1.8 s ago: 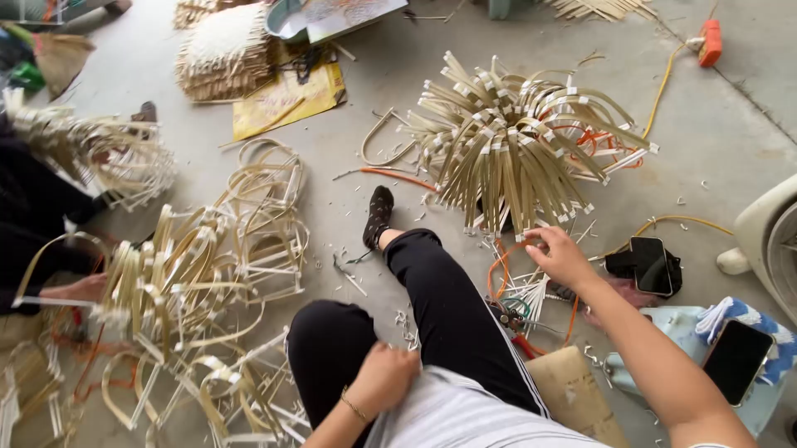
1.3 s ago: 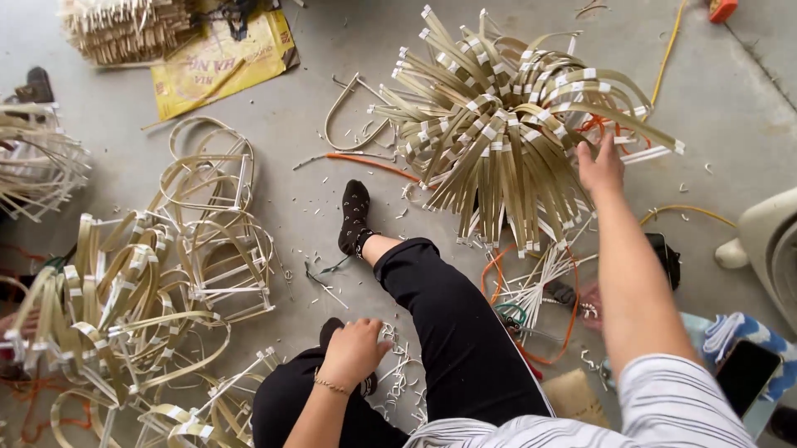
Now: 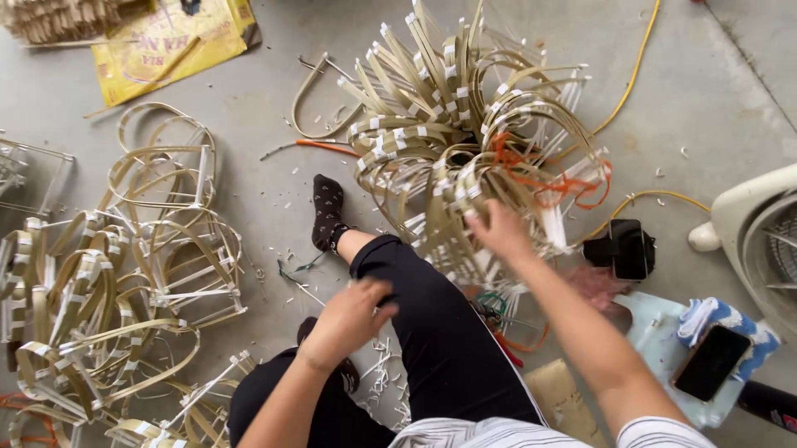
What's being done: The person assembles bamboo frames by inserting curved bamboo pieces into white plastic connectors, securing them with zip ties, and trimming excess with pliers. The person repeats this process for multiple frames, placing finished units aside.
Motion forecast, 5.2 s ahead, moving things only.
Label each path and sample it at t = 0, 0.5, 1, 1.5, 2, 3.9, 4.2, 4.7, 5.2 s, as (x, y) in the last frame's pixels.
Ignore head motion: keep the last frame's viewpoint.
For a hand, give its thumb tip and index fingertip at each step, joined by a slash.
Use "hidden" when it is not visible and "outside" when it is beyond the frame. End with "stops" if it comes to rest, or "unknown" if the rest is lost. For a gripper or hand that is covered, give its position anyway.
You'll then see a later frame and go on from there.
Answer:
bundle of curved bamboo frames: (471, 149) (474, 136) (469, 128) (472, 127) (472, 132) (461, 219) stops
orange tying string: (542, 174) (523, 155) (499, 148) (497, 175) (530, 175) outside outside outside outside
U-shaped bamboo frame with white crossbars: hidden hidden hidden hidden hidden (530, 183) (523, 187) (352, 297) (412, 319)
left hand: (394, 310)/(389, 287) (493, 219)/(480, 217) (505, 239)/(490, 210) (504, 240)/(485, 196) (504, 237)/(485, 201) outside outside outside/(226, 415) (297, 385)/(253, 363)
right hand: (469, 219)/(484, 204) (521, 183)/(521, 177) (522, 154)/(529, 160) (517, 172)/(515, 154) (502, 153)/(501, 159) (510, 184)/(509, 183) (547, 188)/(545, 187) (413, 384)/(390, 383) (480, 372)/(484, 321)

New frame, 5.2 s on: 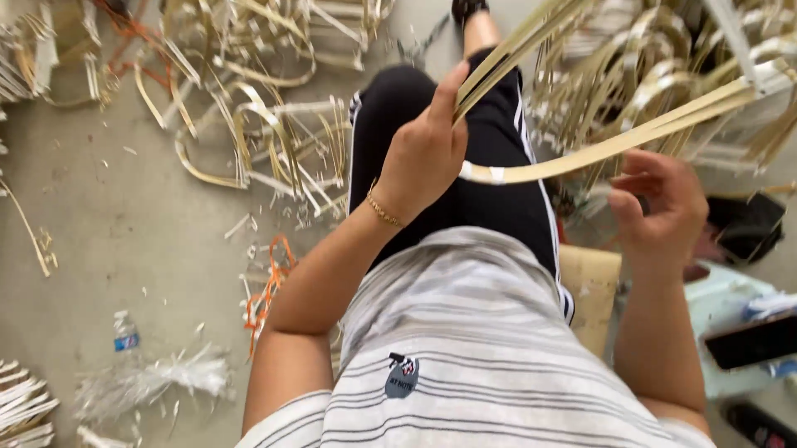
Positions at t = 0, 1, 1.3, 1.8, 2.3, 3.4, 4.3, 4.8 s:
U-shaped bamboo frame with white crossbars: (610, 100) (521, 191) (522, 180) (545, 175) (525, 124) (524, 165) (532, 125) (496, 168)
left hand: (460, 118)/(458, 63) (464, 140)/(460, 142) (455, 152)/(454, 156) (456, 168)/(455, 176) (499, 206)/(488, 193) (502, 197)/(503, 195) (489, 222)/(502, 205) (440, 138)/(429, 119)
right hand: (618, 188)/(637, 165) (557, 186)/(569, 176) (556, 186)/(566, 175) (572, 177)/(577, 173) (569, 157)/(560, 176) (506, 210)/(502, 174) (584, 154)/(572, 134) (549, 192)/(550, 164)

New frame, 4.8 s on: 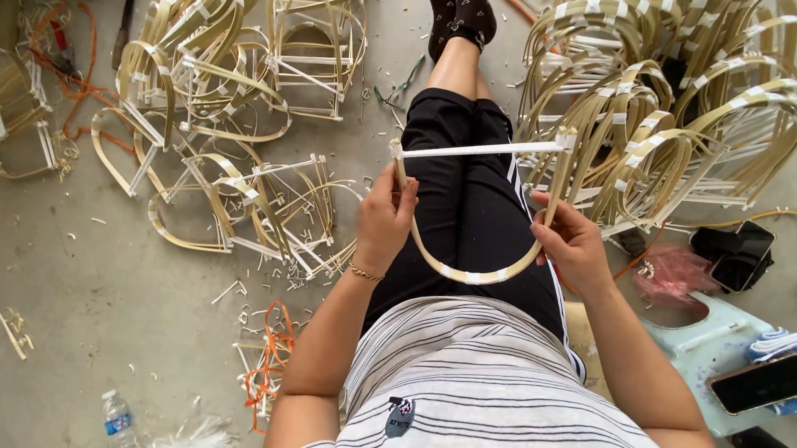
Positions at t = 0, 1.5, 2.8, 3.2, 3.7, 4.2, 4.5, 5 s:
U-shaped bamboo frame with white crossbars: (479, 209) (418, 239) (421, 239) (463, 213) (370, 205) (367, 261) (377, 282) (416, 352)
red-handled pruning shears: hidden (570, 237) (570, 237) (570, 237) (554, 254) (563, 267) (585, 267) (505, 270)
left hand: (417, 185)/(404, 163) (474, 256)/(496, 233) (487, 269)/(484, 257) (494, 205)/(516, 185) (347, 122)/(354, 106) (411, 193)/(421, 165) (438, 212)/(455, 192) (449, 247)/(461, 243)
right hand: (536, 230)/(535, 198) (501, 235)/(502, 261) (489, 268)/(505, 295) (549, 233)/(545, 233) (539, 285)/(583, 271) (564, 288)/(586, 280) (568, 318)/(571, 293) (516, 323)/(501, 252)

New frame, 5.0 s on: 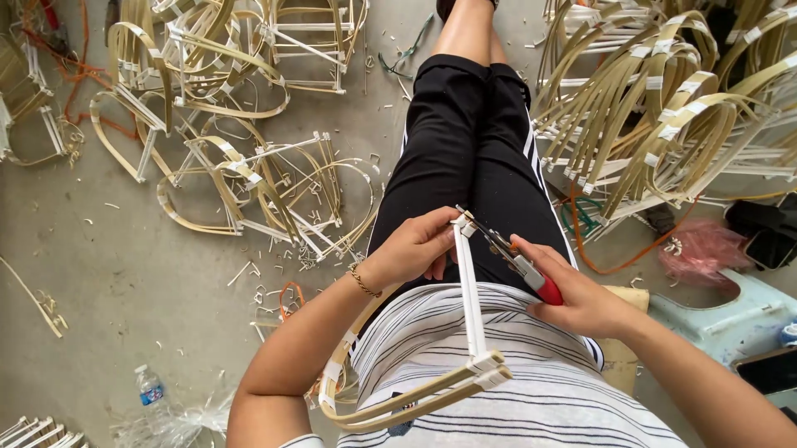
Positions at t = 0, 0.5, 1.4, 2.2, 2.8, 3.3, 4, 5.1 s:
U-shaped bamboo frame with white crossbars: (423, 342) (418, 326) (417, 256) (386, 284) (415, 324) (416, 320) (417, 316) (429, 181)
red-handled pruning shears: (513, 259) (502, 255) (523, 161) (518, 238) (511, 254) (512, 239) (508, 248) (453, 257)
left hand: (456, 233)/(469, 228) (456, 234)/(468, 233) (424, 209)/(444, 195) (423, 193)/(435, 206) (448, 218)/(465, 203) (448, 217)/(462, 206) (450, 223)/(465, 220) (324, 117)/(302, 80)
right hand: (530, 311)/(512, 236) (508, 302)/(501, 248) (487, 219)/(484, 185) (551, 265)/(540, 219) (507, 294)/(512, 277) (520, 290)/(511, 223) (514, 294)/(500, 222) (477, 271)/(468, 225)

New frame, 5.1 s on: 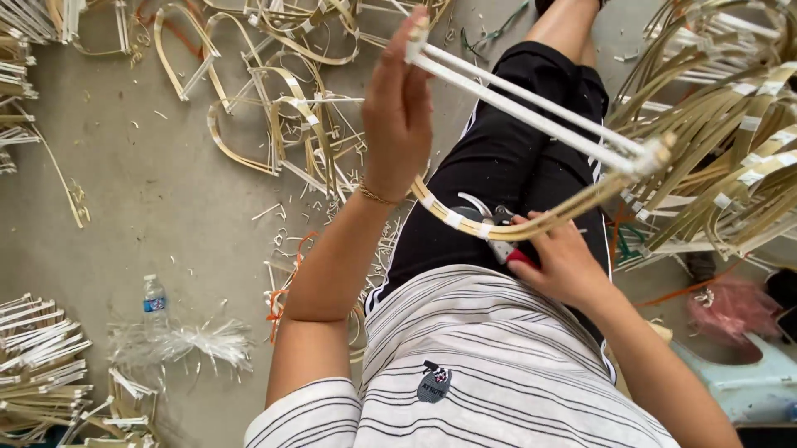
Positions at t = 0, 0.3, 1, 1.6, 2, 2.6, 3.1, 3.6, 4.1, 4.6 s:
U-shaped bamboo frame with white crossbars: (523, 149) (309, 16) outside stops
U-shaped bamboo frame with white crossbars: hidden hidden (782, 187) (615, 111) (654, 253) (636, 162) (574, 184) (570, 186) (579, 237) (507, 249)
red-handled pruning shears: (501, 243) (540, 247) (540, 247) (540, 247) (540, 247) (540, 247) (540, 247) (540, 247) (540, 247) (542, 263)
left hand: (419, 66)/(413, 20) (231, 53)/(214, 40) (509, 160)/(517, 155) (512, 153)/(519, 140) (510, 181)/(512, 152) (520, 165)/(503, 123) (489, 125)/(483, 92) (484, 124)/(473, 94) (654, 182)/(681, 162) (583, 160)/(597, 157)
right hand: (513, 266)/(515, 217) (639, 254)/(663, 221) (705, 230)/(709, 224) (594, 261)/(596, 242) (626, 210)/(640, 192) (622, 208)/(616, 202) (586, 240)/(589, 218) (583, 256)/(588, 248) (555, 235)/(540, 235) (524, 281)/(549, 217)

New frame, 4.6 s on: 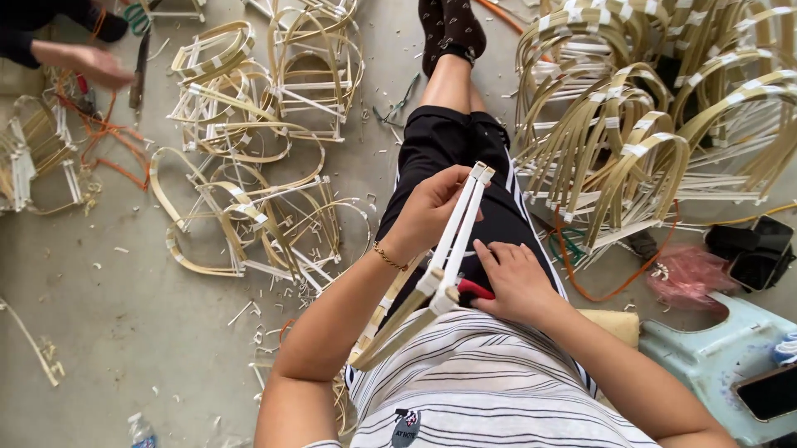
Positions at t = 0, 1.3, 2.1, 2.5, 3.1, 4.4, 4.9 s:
U-shaped bamboo frame with white crossbars: (430, 280) (420, 332) (311, 135) stops
U-shaped bamboo frame with white crossbars: hidden hidden (655, 188) (507, 203) (493, 198) (428, 227) (401, 265)
red-handled pruning shears: (471, 284) (480, 263) (466, 279) stops
left hand: (475, 188)/(487, 182) (438, 242)/(446, 235) (320, 199)/(317, 190) (454, 175)/(470, 169) (422, 214)/(416, 190) (366, 167)/(374, 154) (451, 273)/(451, 270)
right hand: (474, 303)/(477, 240) (490, 296)/(485, 260) (607, 188)/(620, 190) (510, 294)/(501, 290) (535, 233)/(543, 201) (494, 270)/(490, 237) (477, 274)/(478, 282)

